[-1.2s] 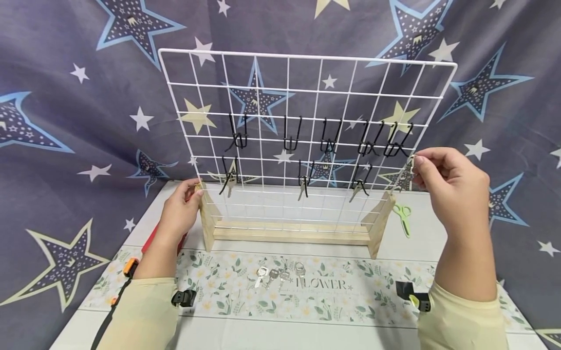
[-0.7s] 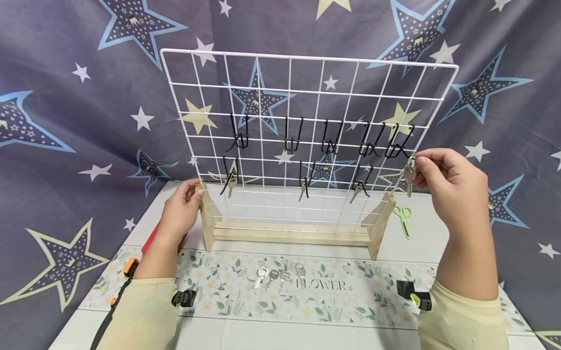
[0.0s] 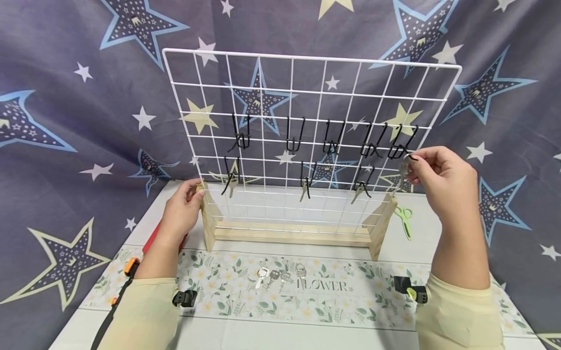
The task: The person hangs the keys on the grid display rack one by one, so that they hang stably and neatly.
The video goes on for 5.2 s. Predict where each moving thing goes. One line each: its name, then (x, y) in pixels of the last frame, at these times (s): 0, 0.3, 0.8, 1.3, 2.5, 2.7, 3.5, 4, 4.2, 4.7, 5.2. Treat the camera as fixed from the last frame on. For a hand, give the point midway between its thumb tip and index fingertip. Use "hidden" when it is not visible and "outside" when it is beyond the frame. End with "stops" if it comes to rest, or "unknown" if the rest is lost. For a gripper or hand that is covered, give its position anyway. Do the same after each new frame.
metal key with ring: (404, 173) (401, 172) (402, 168) (395, 160) stops
metal key with ring: (302, 273) (302, 273) (302, 273) (302, 273) (302, 273) (302, 273) (302, 273) (299, 273) (299, 273) (299, 270) (302, 257)
right hand: (406, 156) (403, 156) (401, 152) (400, 154) (299, 247) (294, 255) (294, 267) (294, 269) (295, 270) (295, 263) (295, 248)

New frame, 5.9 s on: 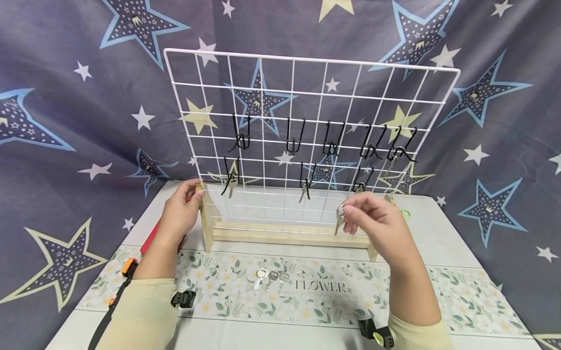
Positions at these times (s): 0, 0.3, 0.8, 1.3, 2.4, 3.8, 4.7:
metal key with ring: (339, 221) (358, 201) (376, 182) (376, 175) (367, 165) (364, 160) (364, 160)
right hand: (340, 210) (363, 191) (377, 171) (377, 164) (366, 156) (338, 195) (280, 264)

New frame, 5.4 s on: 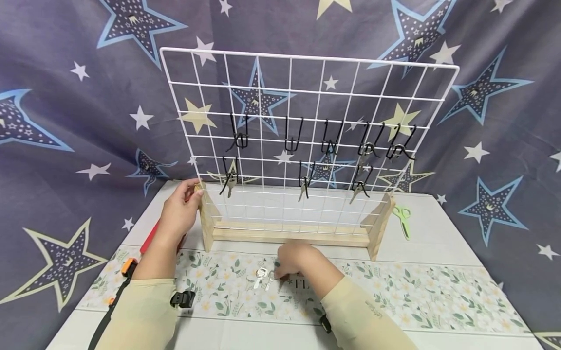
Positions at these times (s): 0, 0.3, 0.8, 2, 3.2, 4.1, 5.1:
metal key with ring: (282, 279) (284, 279) (284, 275) (283, 257) (328, 198) (334, 172) (329, 161)
right hand: (276, 273) (278, 272) (282, 277) (281, 246) (332, 185) (336, 158) (330, 153)

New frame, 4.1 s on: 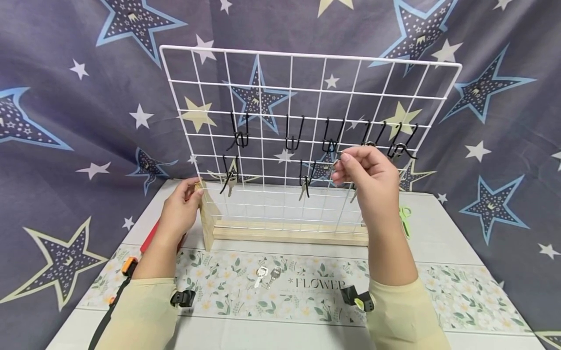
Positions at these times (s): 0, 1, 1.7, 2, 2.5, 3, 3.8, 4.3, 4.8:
metal key with ring: (335, 171) (330, 160) (325, 154) stops
right hand: (337, 157) (332, 152) (329, 147) (328, 147) (330, 160) (305, 200) (276, 255) (273, 262) (273, 266)

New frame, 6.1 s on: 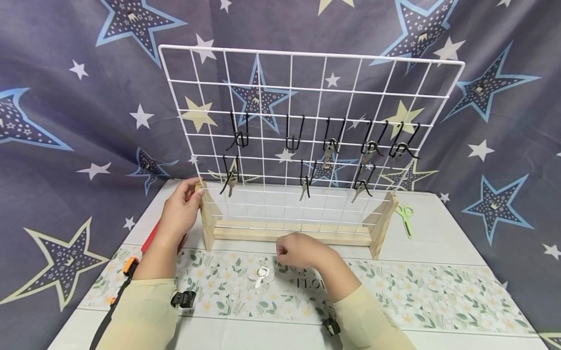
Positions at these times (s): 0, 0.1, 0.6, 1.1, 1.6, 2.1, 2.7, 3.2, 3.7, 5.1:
metal key with ring: (280, 264) (280, 262) (270, 245) (267, 236) (272, 218) (280, 190) (288, 168) (289, 162) (292, 156) (291, 150)
right hand: (276, 257) (277, 255) (269, 240) (268, 226) (273, 210) (283, 182) (290, 160) (291, 153) (291, 146) (287, 175)

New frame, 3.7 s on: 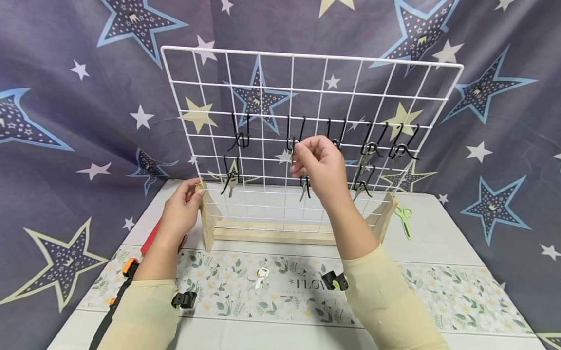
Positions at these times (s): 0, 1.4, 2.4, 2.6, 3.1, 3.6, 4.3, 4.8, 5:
shiny silver key with ring: (261, 278) (261, 278) (261, 278) (261, 278) (261, 278) (259, 280) (261, 278) (252, 256) (250, 247)
right hand: (291, 147) (288, 176) (253, 252) (254, 258) (255, 270) (255, 275) (258, 266) (247, 246) (245, 240)

